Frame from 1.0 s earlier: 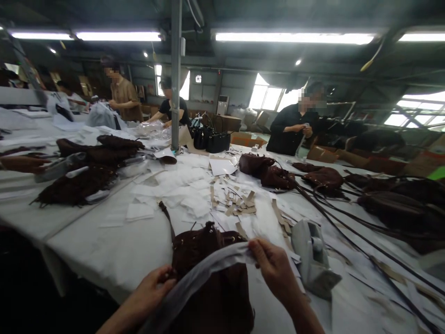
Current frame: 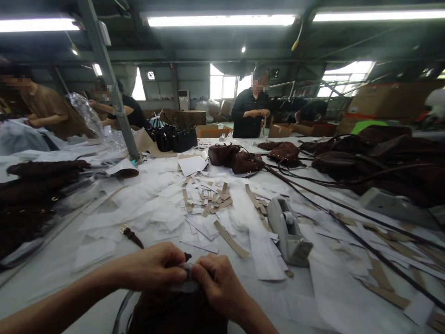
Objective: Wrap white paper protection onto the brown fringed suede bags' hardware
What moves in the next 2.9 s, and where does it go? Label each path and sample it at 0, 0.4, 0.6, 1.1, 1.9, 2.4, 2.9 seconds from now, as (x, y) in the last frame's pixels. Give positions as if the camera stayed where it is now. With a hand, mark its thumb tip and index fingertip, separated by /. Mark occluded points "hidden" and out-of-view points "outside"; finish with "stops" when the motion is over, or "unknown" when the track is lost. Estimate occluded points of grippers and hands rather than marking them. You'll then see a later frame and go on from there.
brown fringed suede bag: (177, 314) (189, 288) (196, 281) (202, 272) (206, 281) (206, 289) (201, 304)
bag strap in white paper sleeve: (184, 276) (190, 250) (190, 245) (204, 258) (201, 261) (207, 271) (204, 263)
left hand: (189, 275)/(170, 279) (198, 244)/(181, 248) (194, 240)/(177, 242) (204, 251)/(196, 255) (195, 261)/(189, 263) (204, 270)/(196, 276) (201, 279)/(210, 253)
right hand: (196, 262)/(206, 284) (209, 266)/(210, 248) (211, 269)/(208, 264) (210, 260)/(208, 272) (218, 280)/(210, 266) (218, 281)/(211, 266) (208, 268)/(206, 258)

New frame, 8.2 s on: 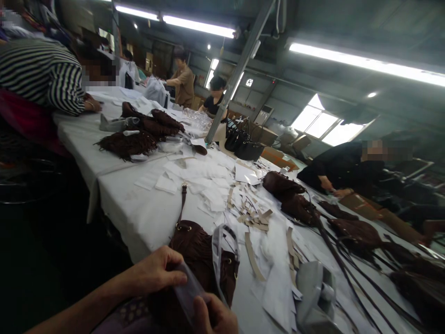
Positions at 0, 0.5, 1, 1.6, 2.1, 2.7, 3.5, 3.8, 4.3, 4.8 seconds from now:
bag strap in white paper sleeve: (189, 292) (194, 295) (189, 298) (191, 314) (200, 313) (194, 296) (194, 293) (192, 290) (203, 287) (199, 280)
left hand: (186, 278)/(181, 283) (188, 278)/(197, 268) (182, 319)/(184, 312) (184, 290)/(176, 291) (191, 300)/(188, 312) (205, 296)/(196, 299) (198, 260)/(187, 277) (199, 265)/(191, 282) (206, 263)/(196, 279) (204, 245)/(198, 259)

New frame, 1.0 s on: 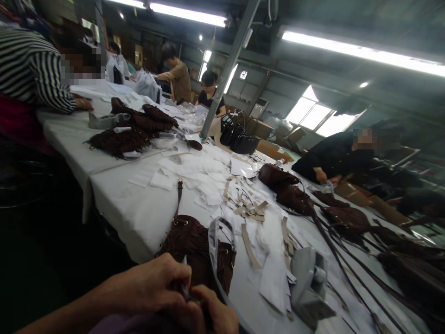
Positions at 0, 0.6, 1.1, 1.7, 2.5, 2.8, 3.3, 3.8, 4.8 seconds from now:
bag strap in white paper sleeve: (186, 288) (188, 302) (196, 300) (191, 285) (191, 282) (189, 280) (200, 276) (196, 270) (191, 263)
left hand: (179, 307)/(181, 300) (180, 280)/(172, 282) (188, 288)/(185, 300) (201, 284)/(193, 288) (194, 251)/(183, 268) (195, 256)/(187, 272) (201, 253)/(192, 269) (199, 236)/(194, 250) (194, 225)/(193, 233)

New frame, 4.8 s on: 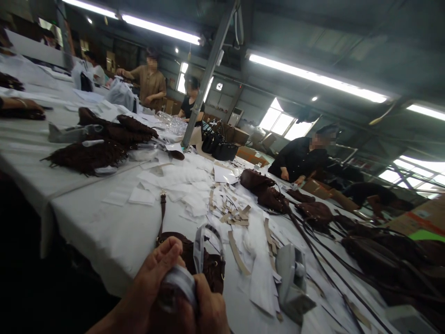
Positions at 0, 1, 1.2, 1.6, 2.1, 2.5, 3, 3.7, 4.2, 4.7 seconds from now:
bag strap in white paper sleeve: (179, 288) (236, 159) (226, 174) (226, 197) (223, 198) (222, 206) (224, 204) (225, 203) (229, 222) (232, 221)
left hand: (180, 245)/(180, 253) (255, 124)/(242, 130) (238, 141)/(230, 149) (242, 172)/(238, 179) (245, 196)/(238, 194) (237, 177)/(228, 193) (226, 175)/(221, 173) (225, 171)/(220, 176) (246, 196)/(235, 192) (246, 202)/(235, 199)
right hand: (182, 295)/(185, 294) (237, 157)/(241, 169) (230, 174)/(233, 187) (209, 210)/(224, 201) (224, 207)/(230, 208) (226, 216)/(234, 211) (227, 209)/(229, 215) (225, 212)/(222, 215) (219, 226)/(226, 228) (221, 228)/(229, 220)

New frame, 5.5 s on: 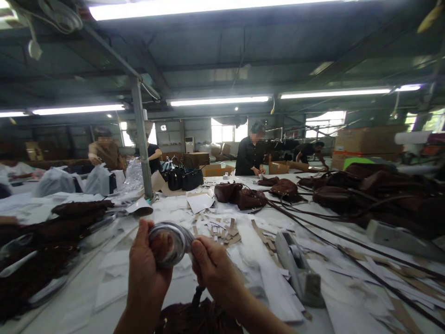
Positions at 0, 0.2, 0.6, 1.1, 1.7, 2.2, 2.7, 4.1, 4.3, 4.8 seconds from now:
brown fringed suede bag: (195, 318) (195, 318) (195, 318) (195, 318) (195, 318) (195, 318) (195, 318) outside outside (227, 331)
bag strap in white paper sleeve: (169, 244) (176, 248) (193, 282) (185, 275) (191, 290) (191, 290) (194, 274) (182, 256) (180, 273) (200, 265)
left hand: (149, 217)/(151, 228) (150, 223)/(154, 232) (187, 257)/(190, 247) (172, 245)/(180, 245) (187, 274)/(195, 255) (201, 289)/(203, 263) (181, 247)/(188, 248) (181, 235)/(181, 237) (181, 248)/(180, 250) (199, 240)/(198, 243)
right hand: (195, 240)/(192, 258) (184, 247)/(181, 250) (194, 290)/(197, 282) (187, 287)/(192, 279) (200, 296)/(205, 295) (198, 302)/(202, 297) (198, 280)/(201, 278) (228, 316)/(222, 301) (246, 316)/(237, 303) (216, 259)/(213, 251)

